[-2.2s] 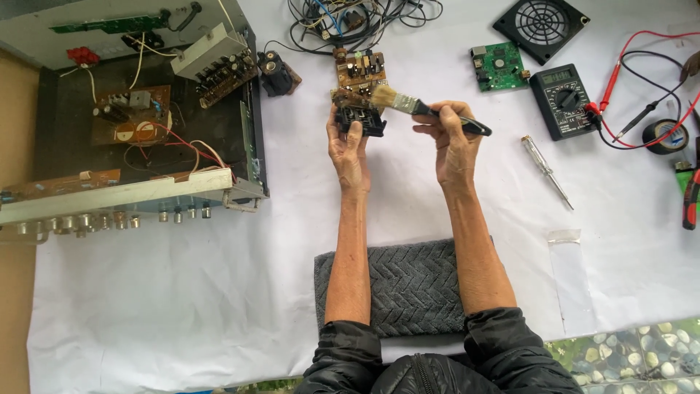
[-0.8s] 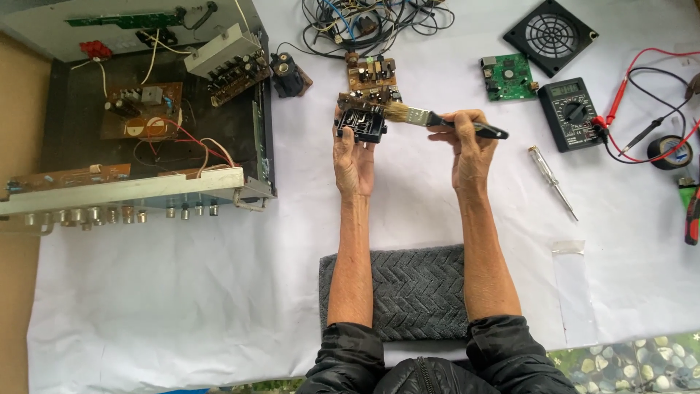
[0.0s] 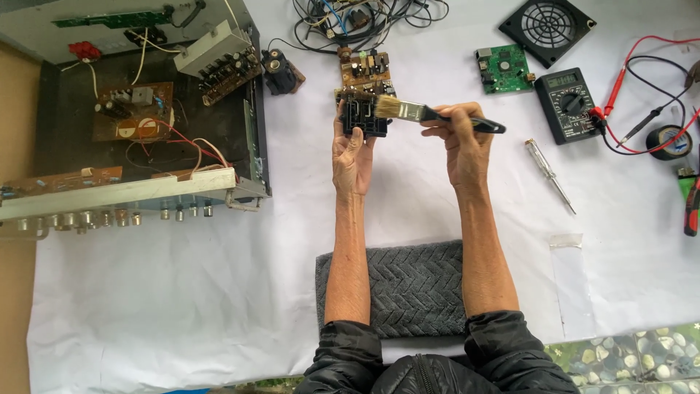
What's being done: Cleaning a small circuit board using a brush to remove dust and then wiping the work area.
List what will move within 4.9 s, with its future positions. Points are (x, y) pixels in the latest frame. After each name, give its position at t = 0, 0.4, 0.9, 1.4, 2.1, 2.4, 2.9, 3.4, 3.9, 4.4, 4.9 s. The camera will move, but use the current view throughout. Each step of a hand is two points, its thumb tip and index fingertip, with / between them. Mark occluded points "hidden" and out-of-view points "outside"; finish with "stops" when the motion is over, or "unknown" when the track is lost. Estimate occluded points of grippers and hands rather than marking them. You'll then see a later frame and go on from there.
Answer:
black-handled paintbrush: (439, 116) (419, 126) (429, 119) (435, 118) (433, 117) (461, 107) (455, 108) (454, 109) (445, 112) (436, 115) (414, 127)
small circuit board with black jack block: (364, 114) (368, 114) (378, 120) (380, 123) (378, 125) (377, 122) (395, 132) (391, 126) (344, 118) (334, 120) (317, 123)
left hand: (358, 127)/(342, 98) (365, 126)/(346, 97) (376, 124)/(359, 96) (368, 121)/(364, 96) (364, 123)/(363, 101) (400, 132)/(369, 94) (404, 148)/(396, 113) (401, 138)/(388, 102) (335, 121)/(322, 106) (306, 122)/(319, 106) (294, 133)/(298, 120)
right hand: (457, 108)/(446, 115) (418, 131)/(417, 127) (431, 118)/(430, 116) (441, 113)/(439, 112) (449, 111)/(443, 109) (484, 108)/(475, 104) (475, 108)/(468, 104) (473, 107)/(467, 104) (463, 107)/(456, 107) (455, 109)/(446, 109) (419, 116)/(414, 119)

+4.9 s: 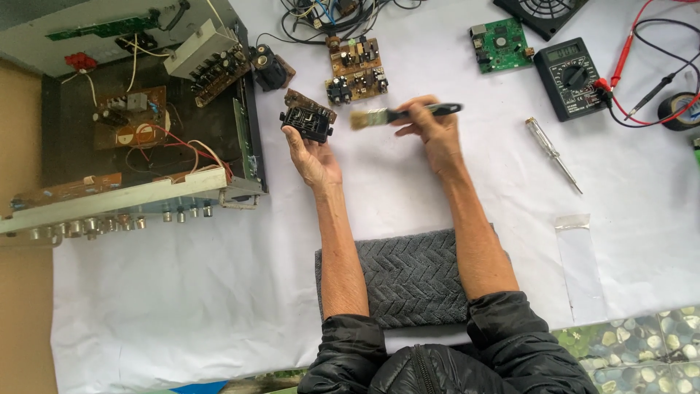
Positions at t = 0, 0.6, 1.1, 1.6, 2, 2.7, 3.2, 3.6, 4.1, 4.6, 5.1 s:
black-handled paintbrush: (405, 114) (396, 133) (425, 122) (426, 140) (423, 189) (409, 83) (387, 100) (391, 104) (403, 94) (401, 82) (437, 97)
small circuit board with black jack block: (308, 117) (312, 114) (315, 112) (322, 111) (322, 111) (344, 111) (351, 114) (356, 118) (357, 117) (359, 113) (380, 115)
left hand: (285, 128)/(289, 115) (290, 124)/(298, 113) (294, 123)/(302, 111) (299, 122)/(308, 110) (298, 120)/(308, 107) (315, 118)/(333, 94) (321, 111)/(339, 95) (329, 109)/(349, 97) (336, 108)/(349, 90) (338, 108)/(343, 87) (368, 112)/(368, 91)
right hand: (409, 102)/(404, 106) (390, 120)/(390, 126) (423, 108)/(422, 110) (416, 133)/(415, 133) (419, 179)/(413, 177) (412, 66)/(408, 71) (382, 105)/(379, 101) (382, 113)/(381, 110) (393, 89)/(395, 88) (394, 81)/(398, 73) (444, 92)/(442, 92)

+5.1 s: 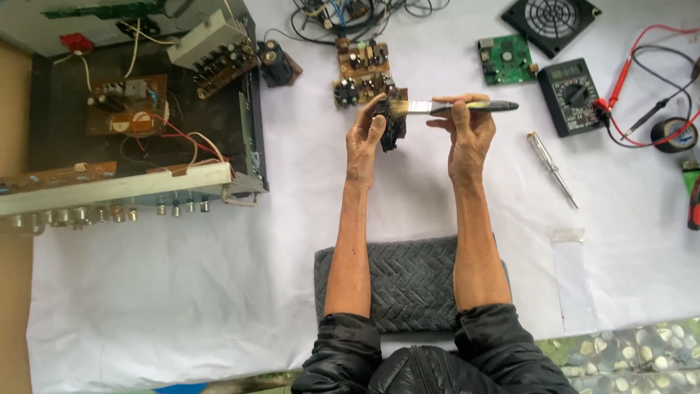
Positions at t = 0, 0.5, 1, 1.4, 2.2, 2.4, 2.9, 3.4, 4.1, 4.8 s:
small circuit board with black jack block: (392, 119) (390, 119) (390, 116) (387, 117) (391, 120) (388, 120) (385, 118) (371, 109) (370, 107) (375, 105)
left hand: (381, 116)/(381, 94) (372, 114)/(376, 92) (374, 115)/(378, 91) (370, 115)/(369, 92) (377, 114)/(374, 92) (372, 114)/(371, 93) (368, 111)/(367, 89) (348, 111)/(351, 92) (353, 113)/(350, 91) (374, 118)/(359, 87)
right hand: (459, 101)/(455, 101) (443, 104)/(445, 104) (467, 97)/(463, 99) (448, 101)/(448, 103) (453, 100)/(452, 102) (446, 101)/(446, 105) (454, 99)/(452, 101) (464, 97)/(462, 100) (456, 98)/(455, 100) (455, 98)/(457, 98)

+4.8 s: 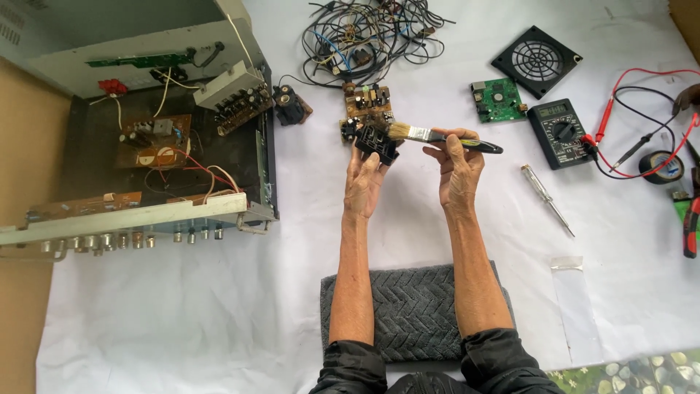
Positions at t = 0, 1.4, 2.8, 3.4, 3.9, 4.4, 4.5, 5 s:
black-handled paintbrush: (443, 139) (436, 138) (427, 151) (401, 153) (408, 149) (440, 141) stops
small circuit board with black jack block: (377, 140) (358, 137) (381, 138) (373, 137) (367, 148) (368, 147) (370, 147) (374, 152)
left hand: (377, 152)/(363, 124) (350, 150)/(344, 132) (367, 151)/(361, 134) (379, 150)/(357, 129) (369, 146)/(358, 130) (360, 149)/(381, 138) (361, 147)/(384, 139) (371, 152)/(388, 144)
right hand: (451, 134)/(452, 134) (446, 136)/(444, 131) (410, 143)/(408, 137) (389, 156)/(388, 145) (398, 150)/(398, 142) (457, 134)/(448, 135) stops

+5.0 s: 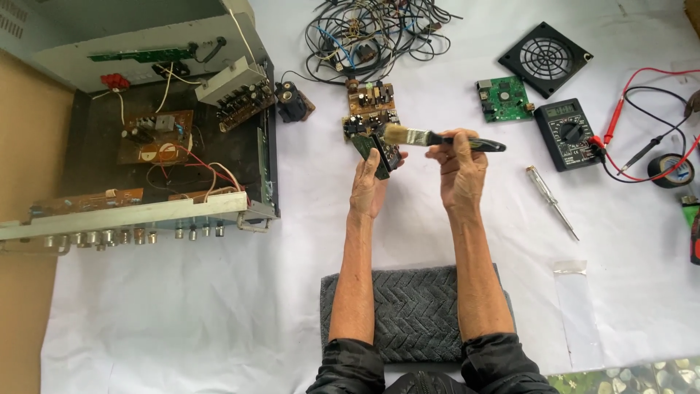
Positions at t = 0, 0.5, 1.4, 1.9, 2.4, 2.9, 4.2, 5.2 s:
black-handled paintbrush: (443, 140) (457, 136) (449, 139) (453, 139) (449, 141) (438, 147) stops
small circuit board with black jack block: (377, 151) (381, 154) (380, 148) (384, 152) (388, 148) (388, 154) (378, 143) (357, 141)
left hand: (374, 151)/(392, 143) (390, 152)/(392, 139) (396, 165)/(375, 139) (411, 168)/(388, 141) (395, 170)/(383, 141) (403, 170)/(392, 137) (359, 147)/(387, 133) (350, 145)/(350, 130)

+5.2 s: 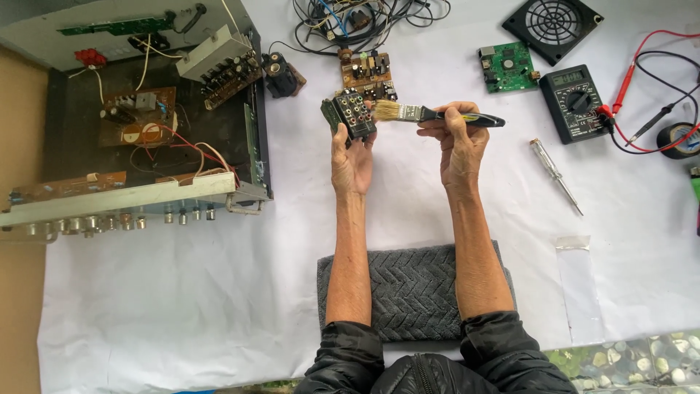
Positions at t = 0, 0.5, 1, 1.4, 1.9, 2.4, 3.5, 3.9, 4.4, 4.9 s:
black-handled paintbrush: (437, 116) (436, 117) (434, 115) (441, 108) (414, 120) (448, 110) (449, 109) (454, 107) (452, 110) (449, 111)
small circuit board with black jack block: (349, 116) (357, 115) (366, 118) (371, 119) (359, 123) (361, 117) (373, 122) stops
left hand: (341, 120)/(341, 104) (357, 121)/(348, 106) (367, 123)/(357, 104) (364, 122)/(365, 106) (352, 120)/(352, 109) (357, 119)/(352, 106) (376, 127)/(364, 108) (378, 124)/(365, 105) (361, 122)/(357, 107) (355, 124)/(361, 107)
right hand: (451, 108)/(445, 111) (443, 109)/(442, 110) (443, 108)/(441, 110) (451, 105)/(450, 104) (412, 123)/(412, 122) (461, 110)/(458, 108) (461, 107)/(459, 105) (464, 106)/(464, 104) (461, 107)/(459, 105) (460, 108)/(457, 106)

